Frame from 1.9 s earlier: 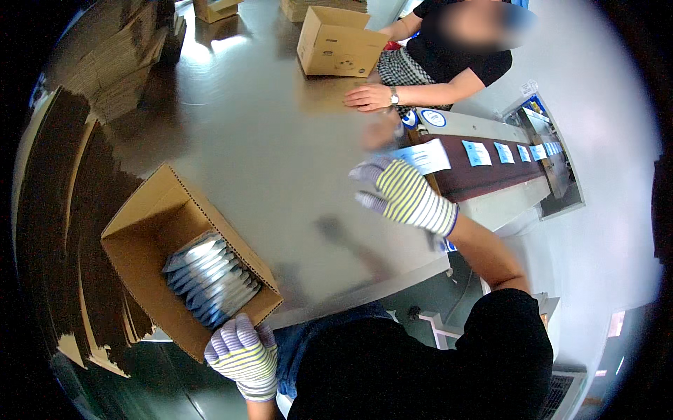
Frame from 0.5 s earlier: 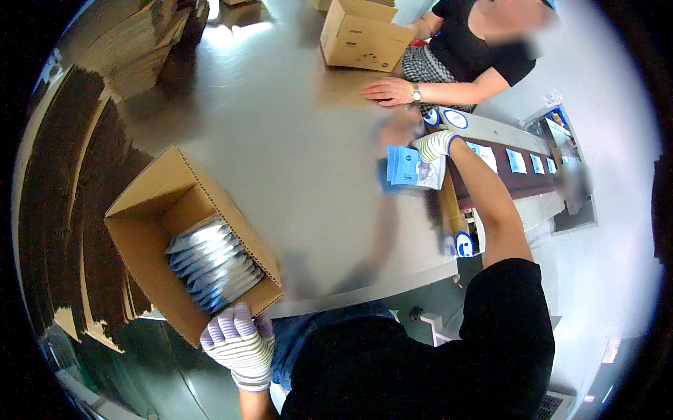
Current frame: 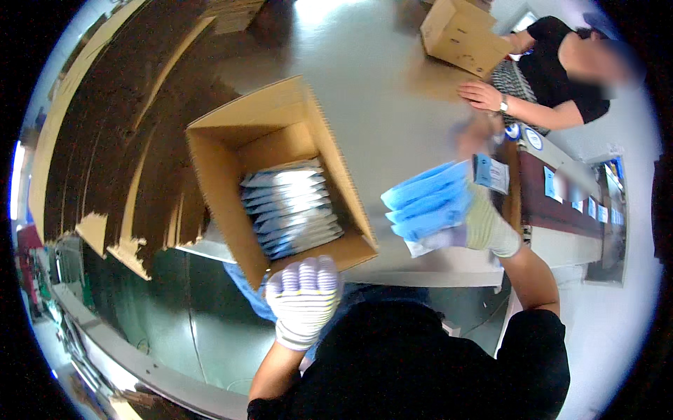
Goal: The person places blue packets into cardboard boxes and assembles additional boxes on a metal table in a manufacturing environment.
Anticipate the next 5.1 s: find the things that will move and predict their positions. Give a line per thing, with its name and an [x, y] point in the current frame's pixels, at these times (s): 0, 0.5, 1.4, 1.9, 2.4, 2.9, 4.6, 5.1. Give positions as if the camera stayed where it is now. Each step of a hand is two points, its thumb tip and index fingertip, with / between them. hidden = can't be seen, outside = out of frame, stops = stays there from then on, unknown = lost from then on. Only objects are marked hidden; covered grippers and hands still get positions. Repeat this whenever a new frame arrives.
cardboard box: [280, 184] [278, 175] outside outside outside outside hidden hidden
stack of blue packets: [429, 207] [269, 160] hidden hidden hidden hidden hidden hidden
cardboard box: hidden [60, 137] [75, 97] [64, 116] [353, 162] [292, 195] [283, 215] [274, 213]
left hand: [329, 271]/[326, 259] [316, 271]/[314, 257] [64, 217]/[42, 207] [77, 239]/[56, 222] [185, 267]/[157, 233] [195, 254]/[160, 216] [191, 264]/[174, 247] [256, 277]/[242, 269]
right hand: [431, 241]/[419, 188] [274, 239]/[250, 192] [300, 176]/[289, 148] [328, 190]/[321, 155] [508, 98]/[496, 73] [419, 127]/[414, 92] [307, 236]/[314, 200] [350, 243]/[357, 193]

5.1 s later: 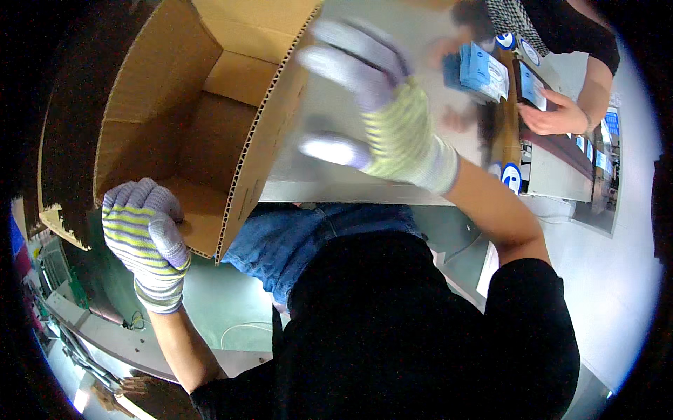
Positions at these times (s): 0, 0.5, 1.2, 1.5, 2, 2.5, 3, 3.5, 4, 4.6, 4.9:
cardboard box: [205, 126] [205, 125] [208, 136] [202, 141] [173, 140] [184, 131] [195, 103] [193, 90] [178, 73] [178, 67] [184, 61]
left hand: [182, 215]/[168, 208] [179, 207]/[170, 217] [196, 205]/[183, 195] [202, 207]/[184, 194] [170, 182]/[165, 187] [178, 187]/[170, 179] [212, 271]/[172, 209] [225, 254]/[179, 203] [239, 167]/[213, 154] [272, 138]/[220, 147] [277, 137]/[220, 148]
right hand: [303, 146]/[306, 65] [438, 269]/[436, 262] [415, 231]/[417, 226] [326, 260]/[323, 248] [276, 191]/[289, 182] [285, 257]/[292, 243] [265, 199]/[260, 182] [266, 199]/[262, 187] [268, 188]/[272, 174] [263, 189]/[263, 177] [261, 189]/[261, 176]

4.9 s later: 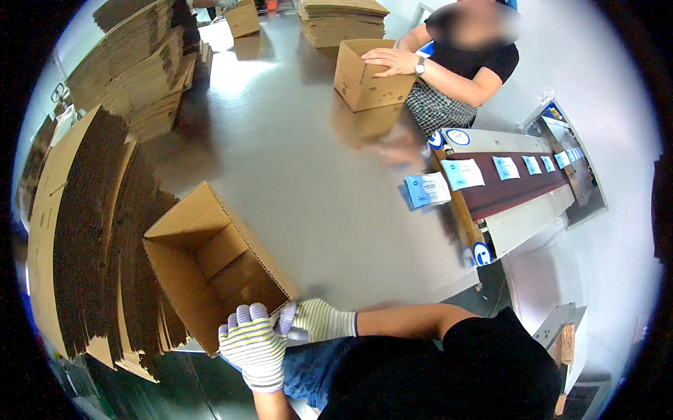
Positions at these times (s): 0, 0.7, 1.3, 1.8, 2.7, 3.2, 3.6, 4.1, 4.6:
cardboard box: [218, 265] [226, 258] [224, 274] [221, 275] [244, 289] [231, 280] stops
stack of blue packets: [427, 190] [427, 190] [428, 185] [399, 229] [270, 312] stops
left hand: [291, 306]/[258, 317] [258, 330]/[250, 303] [275, 327]/[255, 316] [283, 325]/[266, 312] [326, 349]/[323, 344] [295, 333]/[287, 325] [297, 339]/[282, 324] [298, 339]/[284, 324] [299, 336]/[287, 326]
right hand: [288, 334]/[285, 325] [310, 318]/[310, 310] [434, 167]/[423, 158] [408, 241]/[410, 213] [311, 360]/[272, 348] [360, 262]/[354, 245] [414, 185]/[414, 174] [436, 167]/[433, 157] [435, 192]/[435, 181]

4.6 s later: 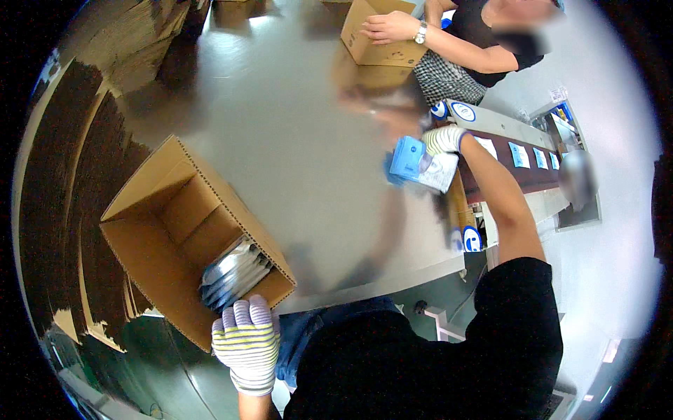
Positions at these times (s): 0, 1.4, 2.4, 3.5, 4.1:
cardboard box: [195, 239] [201, 239] [201, 242] [211, 235] [220, 214]
stack of blue packets: [423, 164] [213, 244] [213, 244] [213, 244] hidden
stack of blue packets: hidden [419, 160] [419, 160] [350, 232] [162, 249]
left hand: [267, 310]/[254, 300] [277, 309]/[270, 302] [273, 312]/[259, 301] [278, 314]/[274, 303] [267, 311]/[246, 293]
right hand: [429, 164]/[429, 153] [293, 279]/[267, 234] [439, 140]/[437, 128] [372, 250]/[354, 204] [213, 285]/[184, 235]

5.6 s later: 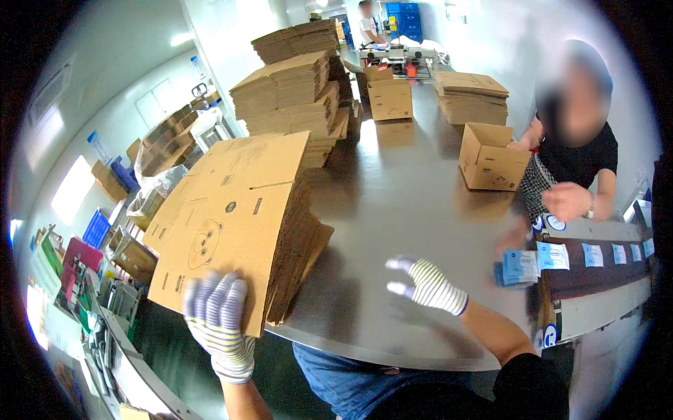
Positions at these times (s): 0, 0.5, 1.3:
cardboard box: [231, 226] [400, 272] [378, 291]
left hand: [251, 307]/[239, 285] [307, 303]/[268, 280] [325, 315]/[337, 300]
right hand: [390, 287]/[390, 264] [519, 230]/[498, 221] [421, 268]/[422, 228]

